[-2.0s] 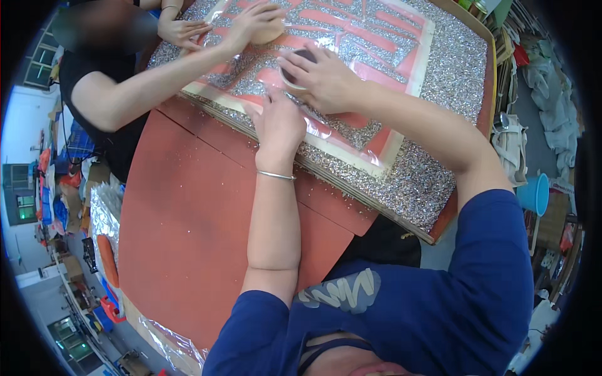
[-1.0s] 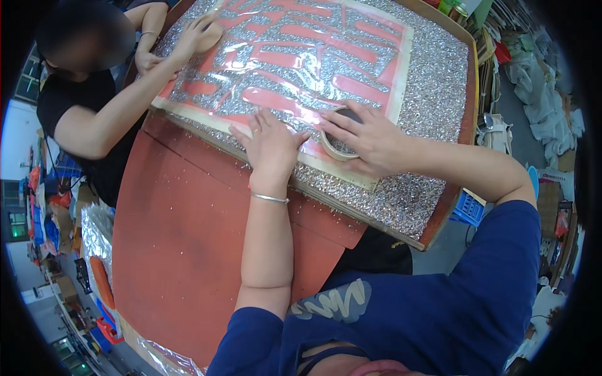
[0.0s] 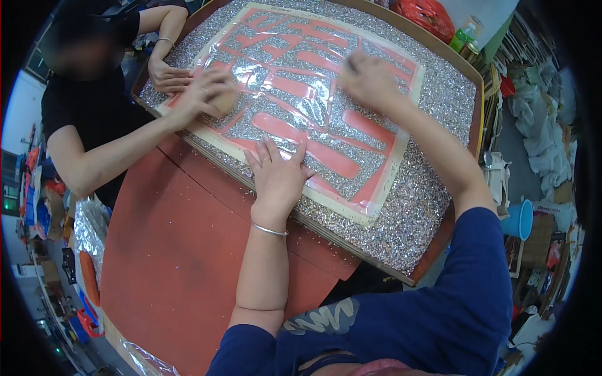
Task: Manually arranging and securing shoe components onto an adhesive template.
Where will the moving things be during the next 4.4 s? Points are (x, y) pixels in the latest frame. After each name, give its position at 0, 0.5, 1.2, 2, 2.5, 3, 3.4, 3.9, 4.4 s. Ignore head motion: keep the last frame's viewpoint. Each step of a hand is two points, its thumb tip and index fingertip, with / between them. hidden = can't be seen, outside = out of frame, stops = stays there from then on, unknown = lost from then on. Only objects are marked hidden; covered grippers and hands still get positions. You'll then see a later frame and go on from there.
roll of beige tape: (355, 73) (313, 37) (402, 77) (449, 91) (463, 103) stops
pink cut-out stencil with cream border: (299, 94) (299, 94) (299, 94) (299, 94) (299, 94) (299, 94) (304, 105) (305, 110) (313, 112)
clear adhesive sheet with rhinestone shapes: (299, 94) (299, 94) (299, 94) (299, 94) (299, 94) (299, 94) (305, 105) (308, 111) (315, 114)
right hand: (349, 77)/(360, 58) (299, 41)/(307, 26) (386, 78)/(389, 64) (422, 84)/(427, 68) (382, 56)/(401, 45) (417, 66)/(424, 60) (395, 77)/(396, 66) (395, 78)/(396, 56) (397, 85)/(399, 30)

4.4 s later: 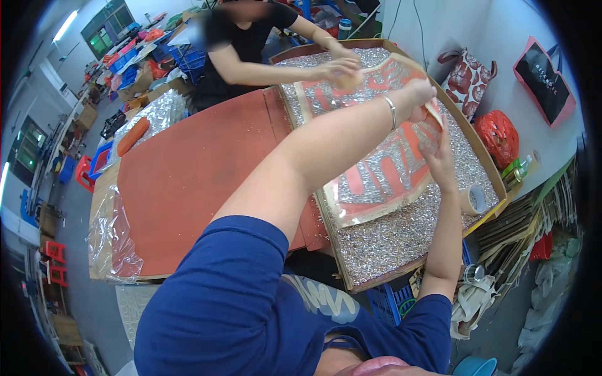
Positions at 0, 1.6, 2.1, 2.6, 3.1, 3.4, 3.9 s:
pink cut-out stencil with cream border: (369, 141) (204, 133) (211, 184) (215, 189) (214, 188) (216, 184) (208, 191)
clear adhesive sheet with rhinestone shapes: (369, 141) (206, 125) (204, 187) (207, 194) stops
long pink insert strip: hidden hidden (163, 214) (145, 219) stops
left hand: (435, 88)/(434, 91) (108, 167)/(119, 155) (161, 247)/(162, 238) (143, 254)/(162, 246) (161, 255)/(165, 256) (166, 258)/(164, 257) (170, 257)/(168, 252)
right hand: (421, 145)/(441, 115) (320, 170)/(303, 151) (240, 239)/(246, 208) (158, 261)/(161, 254) (171, 249)/(175, 248) (209, 199)/(212, 197) (192, 253)/(192, 238)

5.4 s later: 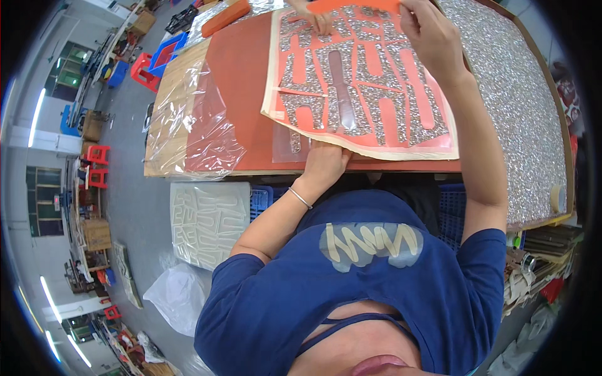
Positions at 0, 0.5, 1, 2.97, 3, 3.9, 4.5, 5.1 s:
pink cut-out stencil with cream border: (357, 80) (357, 83) (368, 79) (356, 80) (355, 80) (350, 72) (336, 74) (344, 83)
long pink insert strip: (353, 5) hidden hidden (442, 54) stops
long pink insert strip: (418, 88) (418, 88) (428, 70) (435, 56) stops
left hand: (349, 149)/(345, 133) (350, 156)/(348, 146) (350, 155)/(346, 146) (352, 165)/(361, 147) (353, 166)/(363, 148) (377, 168)/(375, 160) (369, 123)/(367, 112) (371, 125)/(368, 100)
right hand: (397, 24)/(402, 21) (434, 129)/(432, 126) (446, 97)/(444, 92) (368, 161)/(369, 138) (370, 160)/(369, 138) (453, 141)/(452, 135) (455, 105)/(450, 96) (380, 80)/(377, 82)

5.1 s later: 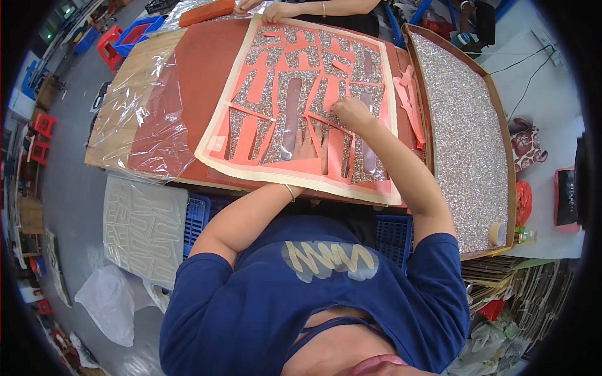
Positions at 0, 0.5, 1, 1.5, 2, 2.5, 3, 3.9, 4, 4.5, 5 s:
pink cut-out stencil with cream border: (306, 108) (314, 101) (296, 82) (346, 36) (325, 64) (414, 18) (455, 65) (466, 58) (463, 52) (461, 41) (462, 49)
clear adhesive sheet with rhinestone shapes: (306, 111) (306, 111) (306, 111) (306, 111) (306, 111) (293, 98) (297, 108) (304, 99) stops
left hand: (323, 154)/(325, 129) (304, 136)/(291, 123) (307, 118)/(297, 107) (311, 108)/(300, 95) (300, 99)/(286, 81) (299, 101)/(283, 87) (297, 111)/(277, 90) (314, 103)/(299, 81) (311, 102)/(298, 80) (315, 104)/(315, 86) (313, 103)/(313, 83)
right hand: (340, 112)/(337, 113) (361, 79)/(358, 77) (312, 164)/(305, 115) (431, 22)/(417, 8) (400, 81)/(379, 61) (425, 49)/(417, 41) (532, 84)/(525, 83) (527, 29)/(523, 28) (514, 6)/(510, 1) unknown

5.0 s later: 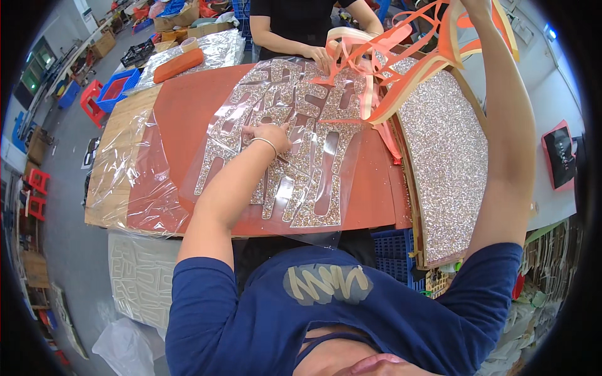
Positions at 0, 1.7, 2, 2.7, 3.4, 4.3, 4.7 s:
pink cut-out stencil with cream border: (419, 56) hidden (512, 62) (434, 144) stops
clear adhesive sheet with rhinestone shapes: (280, 143) (277, 156) stops
left hand: (289, 143)/(286, 123) (292, 144)/(281, 125) (291, 146)/(280, 124) (291, 136)/(281, 119) (147, 124)/(146, 126) (216, 216)/(212, 210) (215, 218)/(211, 211)

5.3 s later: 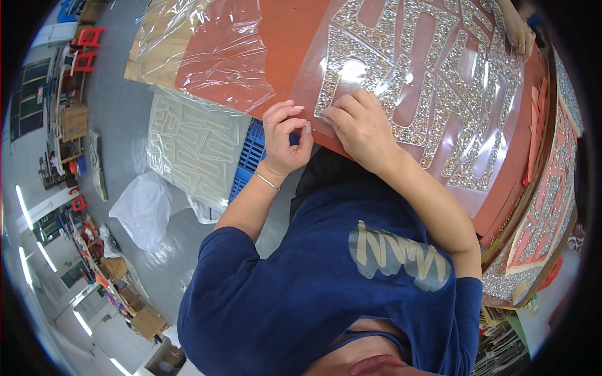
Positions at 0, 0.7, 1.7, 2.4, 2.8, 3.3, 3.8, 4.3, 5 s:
crinkled clear plastic film: (202, 52) (202, 52) (202, 52) (202, 52) (188, 40) (215, 40) (238, 25) (244, 33) (469, 20)
left hand: (307, 123)/(303, 120) (322, 127)/(325, 114) (266, 96)/(260, 83) (250, 95)/(246, 92) (260, 105)/(255, 103) (307, 127)/(303, 114) outside outside unknown
right hand: (333, 123)/(330, 114) (361, 127)/(355, 117) (437, 166)/(442, 165) (501, 245)/(498, 249) (502, 222)/(503, 215) (289, 86)/(281, 104) (290, 122)/(286, 109) (309, 100)/(292, 104) (415, 143)/(388, 109)

